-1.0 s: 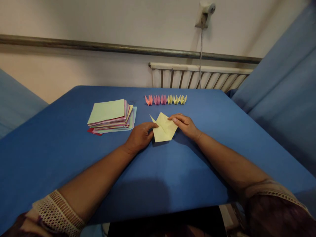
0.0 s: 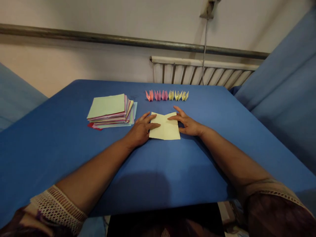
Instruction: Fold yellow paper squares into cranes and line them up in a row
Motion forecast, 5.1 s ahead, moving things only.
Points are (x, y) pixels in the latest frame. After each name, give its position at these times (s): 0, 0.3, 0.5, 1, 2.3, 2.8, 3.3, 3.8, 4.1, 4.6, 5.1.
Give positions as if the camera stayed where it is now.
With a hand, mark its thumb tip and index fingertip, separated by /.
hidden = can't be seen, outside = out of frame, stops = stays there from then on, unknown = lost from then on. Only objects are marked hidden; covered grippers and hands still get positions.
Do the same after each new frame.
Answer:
left hand: (152, 131)/(160, 127) (154, 128)/(157, 126) (155, 127)/(157, 126) (154, 126)/(156, 124) (164, 140)/(154, 122) (162, 133)/(153, 120) (169, 136)/(162, 122) (162, 123)/(153, 117) (153, 124)/(152, 117) stops
right hand: (175, 130)/(168, 120) (173, 131)/(167, 123) (172, 131)/(170, 128) (172, 125)/(173, 126) (165, 130)/(170, 119) (163, 130)/(169, 118) (162, 130)/(167, 120) (163, 123)/(171, 116) (171, 122)/(173, 115) (166, 125)/(171, 118) (166, 127)/(171, 117)

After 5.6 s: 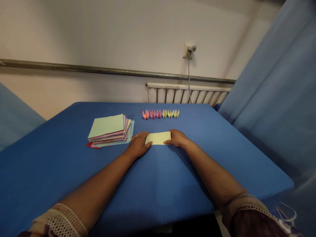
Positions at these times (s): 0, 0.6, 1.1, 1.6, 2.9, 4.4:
yellow paper square: (159, 138) (156, 135) (156, 130) (156, 131) stops
left hand: (151, 142)/(151, 133) (151, 134)/(148, 129) (152, 134)/(149, 133) (152, 134)/(150, 132) (154, 135)/(151, 135) (155, 136)/(150, 136)
right hand: (164, 144)/(168, 136) (162, 134)/(164, 122) (165, 131)/(165, 129) (161, 135)/(161, 130) (160, 136)/(160, 136) (160, 140)/(156, 132)

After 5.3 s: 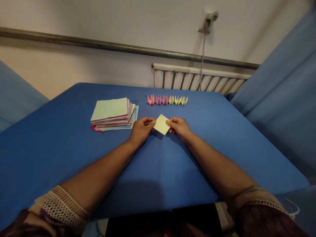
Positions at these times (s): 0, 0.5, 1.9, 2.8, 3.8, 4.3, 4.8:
yellow paper square: (162, 124) (163, 134) (165, 134) (163, 137) stops
left hand: (156, 122)/(156, 123) (158, 131)/(158, 131) (163, 143)/(165, 138) (158, 141)/(158, 142) (158, 138)/(155, 139) (157, 137)/(155, 136) (159, 140)/(154, 134)
right hand: (164, 121)/(167, 125) (167, 144)/(162, 137) (173, 139)/(168, 135) (168, 143)/(167, 142) (173, 150)/(170, 146) (169, 151)/(165, 143) (169, 146)/(166, 143)

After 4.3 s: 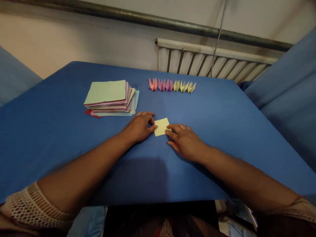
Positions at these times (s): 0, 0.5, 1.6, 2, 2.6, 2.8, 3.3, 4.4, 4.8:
left hand: (157, 127)/(154, 125) (159, 130)/(153, 123) (163, 127)/(162, 121) (159, 132)/(162, 133) (159, 135)/(159, 136) (157, 136)/(158, 135) (161, 133)/(163, 132) (159, 133)/(156, 131) (160, 129)/(159, 124)
right hand: (169, 142)/(165, 134) (169, 137)/(166, 134) (170, 136)/(165, 133) (175, 139)/(167, 131) (169, 132)/(170, 134) (169, 131)/(172, 133) (171, 132)/(166, 131) (170, 133)/(166, 130) (169, 132)/(170, 120)

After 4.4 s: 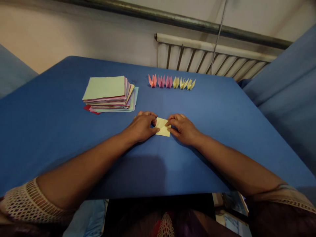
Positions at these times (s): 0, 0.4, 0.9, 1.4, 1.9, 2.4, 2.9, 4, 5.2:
left hand: (158, 130)/(155, 128) (160, 125)/(158, 121) (164, 124)/(161, 113) (164, 125)/(165, 118) (160, 139)/(161, 138) (159, 135)/(157, 142) (159, 136)/(157, 139) (159, 133)/(159, 130) (157, 145)/(163, 135)
right hand: (169, 129)/(165, 126) (168, 129)/(169, 116) (165, 133)/(166, 126) (170, 132)/(168, 120) (167, 141)/(165, 137) (168, 139)/(167, 137) (171, 136)/(170, 137) (171, 133)/(172, 134) (174, 139)/(167, 135)

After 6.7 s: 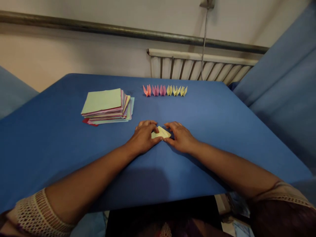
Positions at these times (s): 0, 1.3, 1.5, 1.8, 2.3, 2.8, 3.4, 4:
yellow paper square: (161, 133) (158, 124) (159, 125) (157, 120) (157, 119) (158, 123) (157, 124) (158, 119)
left hand: (161, 138)/(158, 134) (160, 130)/(156, 118) (160, 131)/(156, 119) (159, 127)/(156, 118) (157, 117)/(152, 113) (160, 119)/(157, 121) (159, 119)/(156, 122) (159, 119)/(153, 122)
right hand: (165, 139)/(163, 126) (158, 125)/(162, 119) (157, 126)/(160, 123) (157, 125)/(160, 122) (158, 117)/(159, 113) (160, 114)/(160, 122) (156, 117)/(160, 124) (159, 115)/(161, 119)

